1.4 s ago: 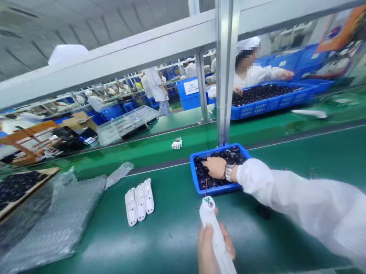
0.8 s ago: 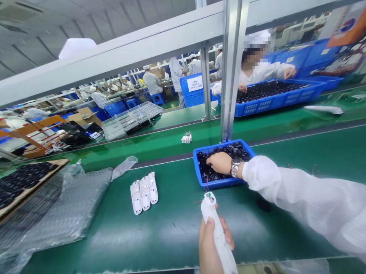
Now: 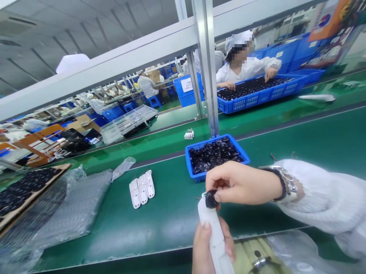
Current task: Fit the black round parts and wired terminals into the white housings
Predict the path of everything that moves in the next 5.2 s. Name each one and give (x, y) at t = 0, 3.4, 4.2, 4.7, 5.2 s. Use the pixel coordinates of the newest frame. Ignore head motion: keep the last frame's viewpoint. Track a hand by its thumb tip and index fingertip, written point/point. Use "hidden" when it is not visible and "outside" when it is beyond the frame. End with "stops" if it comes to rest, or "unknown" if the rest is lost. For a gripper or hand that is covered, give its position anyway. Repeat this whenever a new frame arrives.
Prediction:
white plastic housing: (150, 184) (147, 180) (185, 178) (193, 193) (215, 233)
white plastic housing: (142, 190) (141, 182) (172, 188) stops
white plastic housing: (134, 194) (132, 189) (164, 191) stops
wired metal terminal: hidden hidden hidden (256, 186) (243, 205)
left hand: (208, 220)/(225, 227) (153, 180)/(141, 179) (193, 188)/(187, 179) unknown

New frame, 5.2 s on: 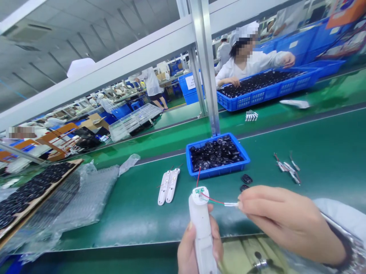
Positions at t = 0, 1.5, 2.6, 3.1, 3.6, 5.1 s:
white plastic housing: (202, 228) (209, 209) (208, 209) (215, 218) (215, 190) (281, 107)
black round cap: hidden hidden (218, 181) (215, 186) (225, 174) hidden
wired metal terminal: (231, 204) (206, 186) (208, 188) hidden hidden hidden
left hand: (195, 221)/(209, 209) (206, 201)/(217, 198) (205, 207)/(216, 202) (212, 208)/(225, 210) (222, 193)/(220, 183) unknown
right hand: (251, 207)/(241, 214) (217, 172)/(206, 168) (219, 185)/(212, 176) (216, 186)/(211, 182) (224, 170)/(216, 170) (265, 118)/(268, 119)

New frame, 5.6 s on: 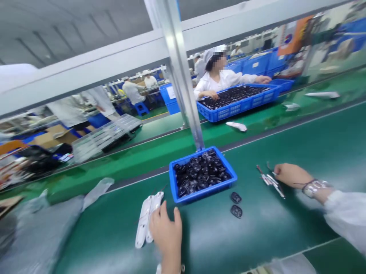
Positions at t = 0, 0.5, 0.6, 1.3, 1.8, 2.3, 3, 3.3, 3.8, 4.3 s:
white plastic housing: (155, 209) (170, 203) (167, 209) outside outside (195, 264) (210, 256) (203, 246) (189, 239) (184, 249)
wired metal terminal: (274, 173) (279, 173) (265, 184) outside outside (209, 233) (198, 229) (186, 218) (176, 212) (172, 219)
left hand: (173, 208)/(163, 203) (171, 219)/(162, 209) (169, 221)/(159, 215) outside outside outside/(179, 261) (200, 262)/(221, 265) (190, 245)/(210, 251) (176, 234)/(184, 222) (172, 249)/(181, 233)
right hand: (276, 176)/(276, 177) (279, 176)/(273, 179) (269, 183)/(266, 189) (228, 264)/outside (220, 268)/outside (212, 230)/(206, 224) (206, 229)/(202, 235) (195, 221)/(186, 226) (189, 185)/(183, 188) (178, 203)/(175, 199)

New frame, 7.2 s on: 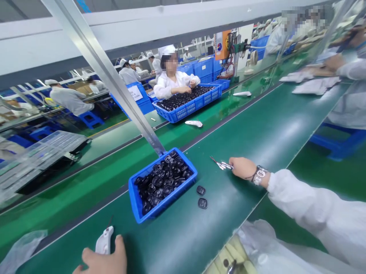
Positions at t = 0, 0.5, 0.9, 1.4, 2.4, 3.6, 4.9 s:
white plastic housing: (104, 242) (91, 263) outside outside outside outside outside
wired metal terminal: (228, 165) (217, 168) outside (174, 273) hidden (159, 236) hidden
left hand: (124, 234)/(91, 249) (110, 251)/(109, 260) outside outside outside (156, 263)/(173, 245) outside/(179, 270)
right hand: (236, 169)/(231, 167) (216, 170)/(213, 171) (172, 270)/outside (177, 269)/outside (167, 250)/(178, 248) (160, 189)/(158, 189) (156, 239)/(151, 248)

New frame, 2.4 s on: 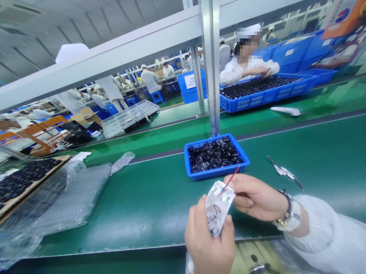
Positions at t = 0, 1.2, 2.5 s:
white plastic housing: (217, 209) (204, 206) (211, 214)
left hand: (225, 213)/(209, 198) (200, 198)/(213, 197) (213, 206)/(219, 210)
right hand: (226, 187)/(231, 192) (206, 158)/(204, 157) (217, 177)/(212, 180)

